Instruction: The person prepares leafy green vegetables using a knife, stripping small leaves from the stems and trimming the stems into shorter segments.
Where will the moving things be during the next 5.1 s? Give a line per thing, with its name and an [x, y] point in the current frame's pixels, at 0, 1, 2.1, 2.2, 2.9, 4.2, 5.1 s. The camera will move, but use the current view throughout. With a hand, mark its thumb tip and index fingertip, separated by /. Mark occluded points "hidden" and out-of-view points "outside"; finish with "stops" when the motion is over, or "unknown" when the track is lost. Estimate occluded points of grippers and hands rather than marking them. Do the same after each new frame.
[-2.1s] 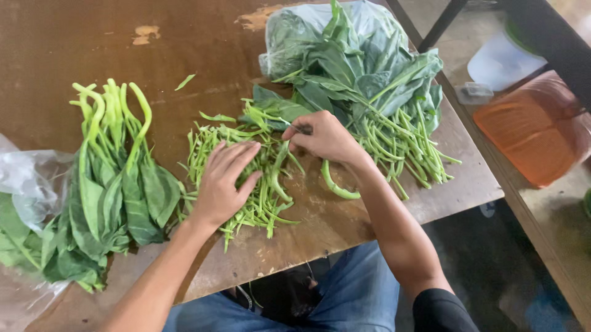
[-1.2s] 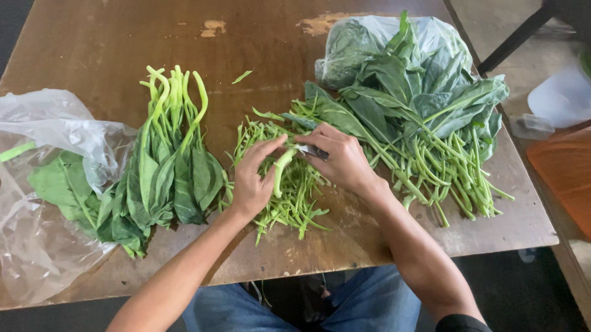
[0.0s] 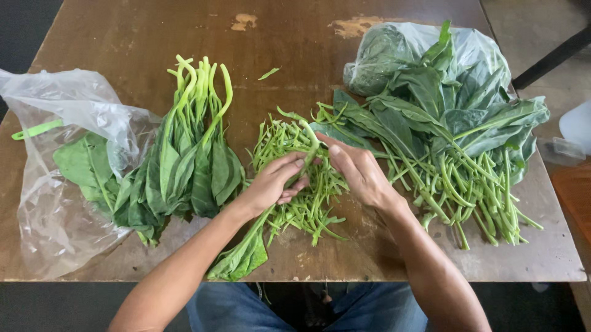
leafy green stalk: [275, 198] [272, 202] [274, 200] [274, 200] [272, 204] [272, 203] [298, 180]
left hand: [300, 164]/[316, 161] [306, 172]/[313, 173] [307, 174]/[314, 174] [307, 173]/[314, 174] [305, 174]/[312, 174] [298, 170]/[314, 172] [296, 159]/[315, 145]
right hand: [336, 148]/[322, 135] [323, 163]/[310, 159] [328, 162]/[312, 155] [328, 161]/[312, 156] [326, 164]/[317, 157] [331, 157]/[320, 148] [332, 141]/[333, 125]

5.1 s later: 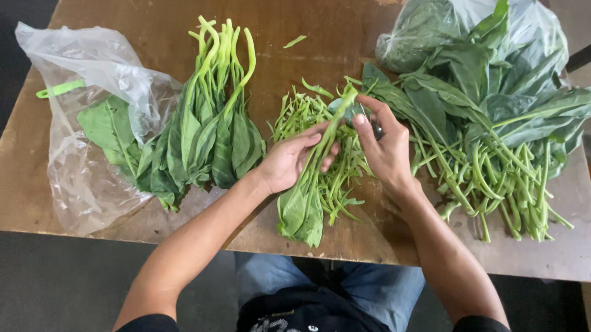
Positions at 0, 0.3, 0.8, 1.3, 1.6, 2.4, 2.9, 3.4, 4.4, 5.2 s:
small paring knife: [375, 127] [349, 141] [339, 145] [459, 108] [477, 106] [351, 160] [339, 159] [345, 153] [333, 160] [336, 155]
leafy green stalk: [319, 157] [316, 156] [305, 156] [290, 153] [293, 158] [264, 140] [290, 160] [296, 157] [301, 169] [300, 169]
single green leaf with thin stem: hidden hidden [331, 219] [392, 138] [383, 93] hidden hidden hidden hidden hidden
left hand: [317, 135]/[338, 121] [318, 138]/[328, 120] [313, 143]/[326, 130] [293, 133]/[315, 122] [294, 132]/[310, 123] [262, 105]/[274, 92] [287, 125]/[302, 117] [296, 132]/[300, 128] [303, 146]/[318, 134] [306, 145]/[327, 135]
right hand: [358, 118]/[360, 100] [327, 143]/[332, 136] [327, 143]/[325, 137] [470, 91]/[461, 86] [471, 99]/[468, 96] [333, 170]/[340, 164] [320, 162]/[320, 156] [333, 151]/[325, 137] [321, 165]/[328, 114] [324, 160]/[324, 117]

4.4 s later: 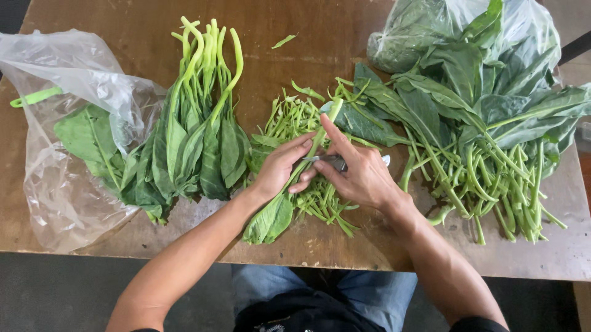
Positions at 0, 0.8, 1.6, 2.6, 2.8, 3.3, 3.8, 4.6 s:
small paring knife: [332, 161] [336, 157] [349, 148] [382, 138] [364, 143] [361, 144] [369, 138] [330, 164]
left hand: [302, 145]/[318, 132] [305, 145]/[327, 133] [306, 148]/[325, 127] [305, 146]/[326, 124] [307, 145]/[325, 122] [311, 151]/[329, 129] [312, 153]/[332, 131] [300, 136]/[317, 127]
right hand: [320, 166]/[328, 113] [323, 161]/[324, 117] [332, 146]/[328, 117] [380, 114]/[375, 88] [344, 140]/[363, 93] [342, 142]/[352, 106] [351, 132]/[352, 107] [319, 170]/[324, 118]

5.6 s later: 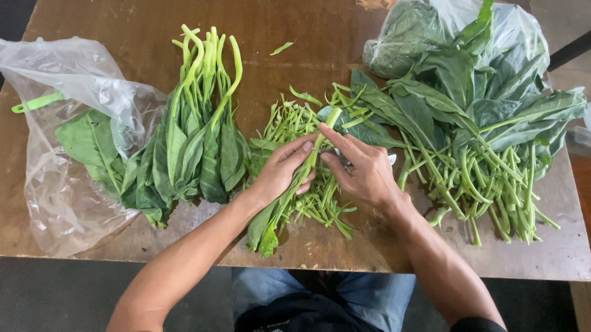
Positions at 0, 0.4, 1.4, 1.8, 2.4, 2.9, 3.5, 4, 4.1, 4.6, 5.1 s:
small paring knife: [341, 157] [354, 148] [363, 147] [362, 146] [377, 138] [328, 163] [322, 173] [328, 163] [333, 159] [348, 150] [348, 145]
left hand: [307, 146]/[324, 135] [310, 149]/[327, 138] [313, 152]/[329, 139] [314, 155]/[330, 142] [315, 154]/[329, 140] [299, 137]/[313, 128] [305, 143]/[315, 135] [304, 145]/[318, 136] [303, 144]/[317, 134] stops
right hand: [324, 158]/[323, 123] [336, 145]/[335, 114] [340, 141]/[336, 115] [340, 144]/[344, 110] [360, 126]/[355, 103] [318, 167]/[325, 120] [311, 178]/[313, 128] [313, 166]/[314, 128] [316, 162]/[317, 125] [332, 147]/[333, 114] [331, 144]/[343, 107]

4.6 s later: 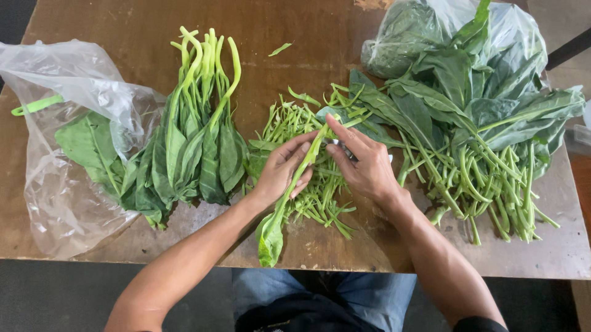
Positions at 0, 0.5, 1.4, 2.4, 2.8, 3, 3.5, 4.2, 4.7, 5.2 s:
small paring knife: [346, 150] [346, 146] [360, 143] [357, 150] [355, 143] [353, 139] [325, 169] [341, 156] [343, 152] [363, 145]
leafy green stalk: [293, 184] [292, 183] [293, 192] [293, 177] [304, 183] [298, 177] [296, 173] [298, 174] [300, 174] [305, 178]
left hand: [304, 148]/[319, 133] [303, 148]/[318, 132] [313, 154]/[327, 135] [303, 144]/[320, 136] [311, 153]/[332, 159] [303, 148]/[325, 150] [297, 144]/[315, 141] [300, 144]/[319, 142] [301, 145]/[320, 141] [305, 147]/[325, 141]
right hand: [330, 148]/[330, 115] [329, 145]/[340, 108] [344, 135]/[340, 112] [341, 150]/[346, 111] [350, 124]/[350, 119] [345, 136]/[368, 94] [313, 174]/[319, 124] [325, 154]/[322, 121] [328, 150]/[325, 119] [348, 134]/[340, 113]

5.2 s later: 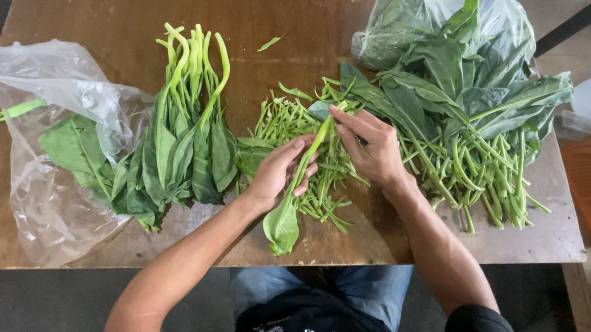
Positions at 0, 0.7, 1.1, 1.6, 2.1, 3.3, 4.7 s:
small paring knife: [358, 137] [340, 144] [342, 142] [350, 139] [339, 144] [355, 146] [318, 158]
leafy green stalk: [300, 172] [296, 170] [296, 171] [299, 171] [296, 181] [296, 188] [296, 168]
left hand: [299, 141]/[320, 135] [299, 145]/[314, 130] [301, 147]/[315, 130] [302, 148]/[318, 130] [302, 149]/[316, 130] [307, 150]/[319, 130] [289, 150]/[308, 135]
right hand: [343, 127]/[334, 106] [325, 145]/[341, 96] [326, 142]/[340, 94] [332, 139]/[347, 94] [321, 144]/[326, 105] [336, 130]/[327, 109] [312, 165]/[312, 115]

